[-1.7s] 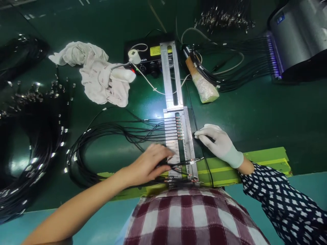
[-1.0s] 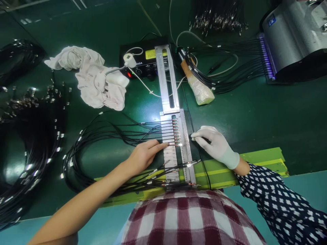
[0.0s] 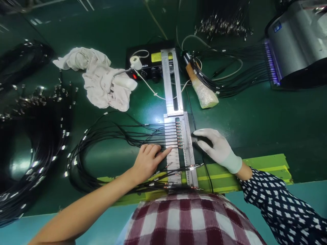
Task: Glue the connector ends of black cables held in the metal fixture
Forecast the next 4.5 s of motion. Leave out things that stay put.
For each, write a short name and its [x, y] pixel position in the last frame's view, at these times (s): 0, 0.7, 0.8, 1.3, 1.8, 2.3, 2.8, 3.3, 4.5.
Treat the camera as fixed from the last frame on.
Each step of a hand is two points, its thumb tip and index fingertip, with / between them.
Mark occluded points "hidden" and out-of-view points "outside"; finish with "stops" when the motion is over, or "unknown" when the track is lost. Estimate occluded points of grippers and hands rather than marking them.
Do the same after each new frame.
black cable with connectors: hidden hidden hidden hidden hidden [100, 169] [110, 163] [113, 161] [115, 163]
left hand: [159, 155]/[170, 148] [166, 154]/[175, 148] [167, 155]/[175, 148] [175, 138]/[172, 118] [157, 152]/[159, 138] [123, 159]/[118, 161] [136, 153]/[138, 154] [173, 141]/[172, 140] [164, 146]/[166, 146]
right hand: [198, 141]/[194, 135] [187, 135]/[184, 126] [185, 134]/[183, 125] [183, 126]/[181, 120] [186, 136]/[184, 129] [179, 167]/[176, 159] [192, 137]/[189, 132] [177, 137]/[176, 134] [188, 136]/[185, 130]

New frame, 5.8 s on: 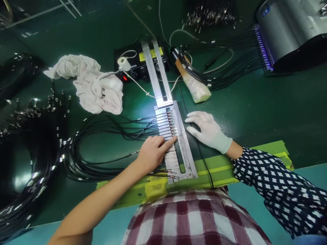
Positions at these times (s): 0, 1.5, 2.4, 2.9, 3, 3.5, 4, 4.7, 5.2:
black cable with connectors: [115, 161] [102, 164] hidden hidden hidden hidden hidden hidden hidden
black cable with connectors: hidden [106, 170] [115, 160] [118, 156] [118, 156] [108, 162] [108, 162] hidden hidden
black cable with connectors: hidden hidden hidden hidden hidden hidden [109, 177] [115, 164] [116, 163]
left hand: [165, 146]/[173, 139] [130, 166]/[130, 165] [162, 147]/[166, 146] [163, 150]/[171, 143] [161, 151]/[171, 143] [147, 167]/[150, 158] [134, 176]/[136, 176] [166, 150]/[167, 150] [153, 157]/[153, 156]
right hand: [189, 127]/[186, 123] [191, 130]/[188, 128] [191, 130]/[188, 128] [191, 131]/[188, 128] [191, 130]/[188, 128] [192, 136]/[189, 133] stops

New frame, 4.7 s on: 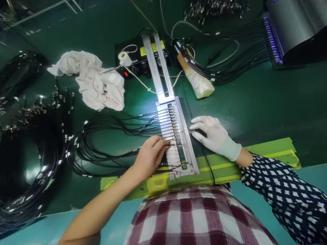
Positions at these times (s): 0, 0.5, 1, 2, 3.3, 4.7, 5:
left hand: [168, 147]/[169, 147] [155, 153]/[155, 152] [164, 149]/[170, 144] [164, 152]/[172, 143] [160, 151]/[166, 147] [157, 157]/[166, 148] [149, 169]/[152, 166]

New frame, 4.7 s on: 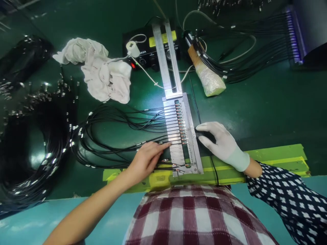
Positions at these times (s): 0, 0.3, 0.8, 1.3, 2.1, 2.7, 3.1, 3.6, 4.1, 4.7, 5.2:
black cable with connectors: hidden [113, 168] [113, 163] [115, 157] [123, 152] [119, 157] hidden hidden hidden hidden hidden
black cable with connectors: hidden hidden hidden hidden hidden hidden [115, 170] [117, 163] [120, 159] [121, 156] hidden
left hand: [160, 154]/[169, 146] [151, 166]/[154, 163] [152, 156]/[154, 152] [172, 152]/[175, 151] [171, 154]/[180, 148] [175, 152]/[184, 145] [154, 162]/[157, 159] [169, 159]/[178, 153] [171, 158]/[180, 150] [169, 161]/[179, 151] [156, 169]/[159, 164]
right hand: [199, 136]/[195, 129] [200, 137]/[196, 131] [200, 137]/[196, 132] [200, 137]/[196, 132] [199, 137]/[194, 133] [200, 137]/[195, 134] [200, 139]/[195, 136] [200, 139]/[195, 136] [200, 139]/[195, 135] [199, 138]/[195, 135] [195, 174]/[189, 154]

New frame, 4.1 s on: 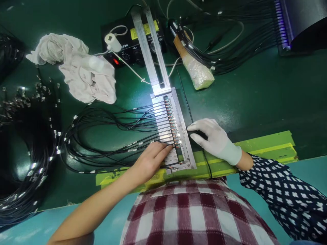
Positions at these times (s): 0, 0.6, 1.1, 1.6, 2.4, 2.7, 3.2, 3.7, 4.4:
black cable with connectors: hidden hidden [106, 170] [105, 170] [103, 169] [105, 165] [106, 163] [106, 162] [103, 167]
left hand: [164, 155]/[173, 147] [163, 158]/[172, 147] [150, 167]/[153, 162] [146, 162]/[149, 161] [158, 152]/[161, 151] [155, 152]/[158, 148] [153, 151]/[163, 144] [151, 149]/[163, 145] [155, 156]/[164, 150]
right hand: [192, 134]/[188, 131] [191, 133]/[187, 130] [189, 169]/[183, 150] [187, 167]/[181, 149] [187, 145]/[181, 124] [188, 135]/[182, 122] [188, 132]/[183, 123] [188, 130]/[183, 123] [188, 131]/[181, 125]

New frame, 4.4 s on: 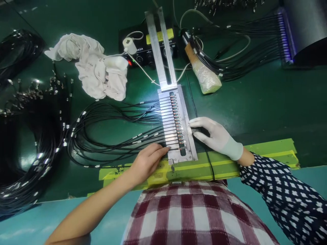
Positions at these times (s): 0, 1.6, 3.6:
glue syringe with hose: [186, 39] [186, 39] outside
tape-wrapped syringe sleeve: [204, 71] [204, 71] outside
right hand: [195, 132]/[188, 126] [195, 132]/[189, 129] outside

